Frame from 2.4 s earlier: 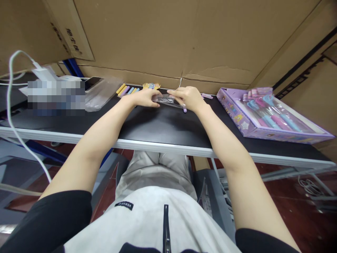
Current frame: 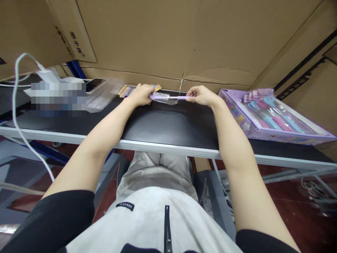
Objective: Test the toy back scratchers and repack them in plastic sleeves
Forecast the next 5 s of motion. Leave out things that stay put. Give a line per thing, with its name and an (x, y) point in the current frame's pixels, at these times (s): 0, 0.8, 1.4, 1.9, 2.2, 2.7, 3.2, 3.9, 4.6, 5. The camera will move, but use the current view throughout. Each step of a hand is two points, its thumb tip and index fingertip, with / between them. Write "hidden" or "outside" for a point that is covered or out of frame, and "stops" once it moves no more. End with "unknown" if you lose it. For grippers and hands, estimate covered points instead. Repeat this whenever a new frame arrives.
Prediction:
clear plastic sleeve: (148, 96) (151, 99) (150, 103) (147, 95) (146, 94) (151, 95) (151, 95) (153, 96) stops
purple toy back scratcher: (171, 98) (161, 98) (163, 100) (163, 96) (164, 95) (165, 97) stops
left hand: (149, 98)/(153, 96) (154, 100)/(157, 100) (158, 102)/(163, 102) (141, 103)/(141, 87) (139, 98)/(139, 93) (146, 100)/(147, 94) (150, 106)/(144, 89) (151, 105)/(150, 91) (149, 101)/(150, 94) (149, 103)/(149, 94)
right hand: (182, 103)/(187, 99) (172, 103)/(173, 100) (175, 105)/(178, 101) (178, 102)/(181, 97) (179, 101)/(182, 96) (177, 102)/(182, 98) (183, 102)/(185, 97) (182, 104)/(184, 99) stops

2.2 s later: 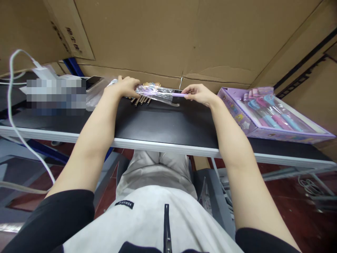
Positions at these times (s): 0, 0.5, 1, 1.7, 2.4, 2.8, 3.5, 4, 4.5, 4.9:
clear plastic sleeve: (145, 92) (150, 93) (150, 93) (152, 95) (153, 94) (153, 95) (154, 95) (151, 93) (154, 92) (155, 93)
left hand: (138, 96)/(138, 91) (145, 99)/(146, 93) (149, 105)/(143, 87) (151, 104)/(150, 89) (148, 99)/(149, 92) (148, 101)/(148, 93) (148, 98)/(149, 96) (146, 97)/(145, 94) (149, 99)/(149, 93) (152, 100)/(152, 92)
right hand: (179, 100)/(182, 94) (177, 100)/(181, 96) (182, 100)/(185, 95) (181, 102)/(184, 98) (181, 103)/(185, 96) (182, 103)/(185, 98) (179, 104)/(176, 96) (180, 89)/(183, 87) (178, 92)/(183, 91) (179, 96)/(184, 92)

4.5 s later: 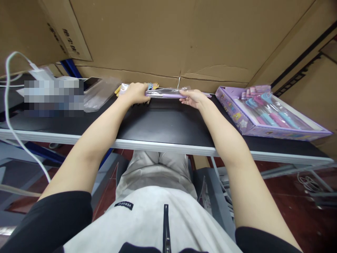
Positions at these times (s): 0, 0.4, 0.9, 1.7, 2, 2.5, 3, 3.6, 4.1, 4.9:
clear plastic sleeve: (152, 92) (153, 93) (153, 95) (147, 98) (153, 94) (173, 106) (174, 102) (163, 103) (159, 103) (149, 105)
purple toy back scratcher: (157, 94) (157, 95) (156, 97) (152, 99) (155, 96) (172, 108) (173, 104) (161, 104) (157, 103) (145, 105)
left hand: (147, 99)/(147, 93) (151, 100)/(150, 93) (160, 103)/(161, 88) (155, 101)/(158, 99) (157, 98)/(165, 97) (175, 111)/(183, 112) (164, 99)/(170, 97) (157, 104)/(167, 97) (153, 104)/(162, 97) (180, 105)/(179, 95)
right hand: (176, 91)/(181, 91) (177, 95)/(182, 92) (177, 96)/(178, 94) (173, 100)/(174, 100) (168, 103)/(172, 106) (170, 89)/(173, 97) (177, 94)/(177, 94) (178, 96)/(175, 95) (185, 97)/(186, 94) (187, 93)/(185, 95)

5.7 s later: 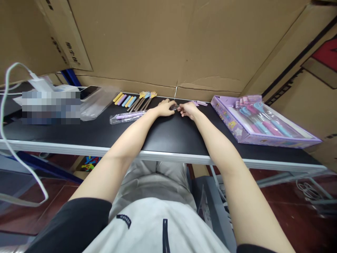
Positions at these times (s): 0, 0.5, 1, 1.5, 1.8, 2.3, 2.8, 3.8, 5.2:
right hand: (179, 105)/(178, 107) (181, 103)/(179, 105) (181, 104)/(179, 105) (177, 105)/(177, 105) (179, 109)/(177, 106) (175, 109)/(178, 108) (177, 108)/(179, 106) (179, 106)/(181, 107) (202, 107)/(200, 105)

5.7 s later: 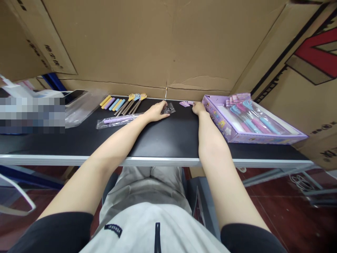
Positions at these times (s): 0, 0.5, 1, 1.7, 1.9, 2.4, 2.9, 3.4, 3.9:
right hand: (194, 107)/(192, 106) (193, 104)/(192, 102) (191, 104)/(191, 102) (191, 105)/(192, 101) (191, 105)/(192, 101) (181, 105)/(185, 105) (179, 105)/(184, 105) (180, 105)/(185, 104) (182, 106)/(184, 105)

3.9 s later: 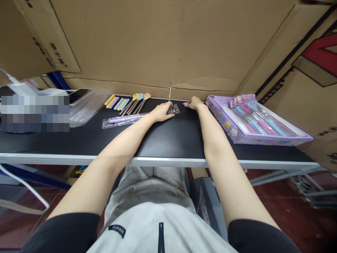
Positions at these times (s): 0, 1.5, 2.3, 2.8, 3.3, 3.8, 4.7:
small purple label card: (186, 104) (177, 101) (176, 105) (175, 108) (176, 109) (174, 110) (173, 109)
right hand: (185, 106)/(187, 105) (178, 101)/(172, 100) (175, 109)/(175, 109) (175, 111)/(171, 112) (177, 113)/(176, 112) (173, 115)/(177, 114) (171, 106)/(176, 108)

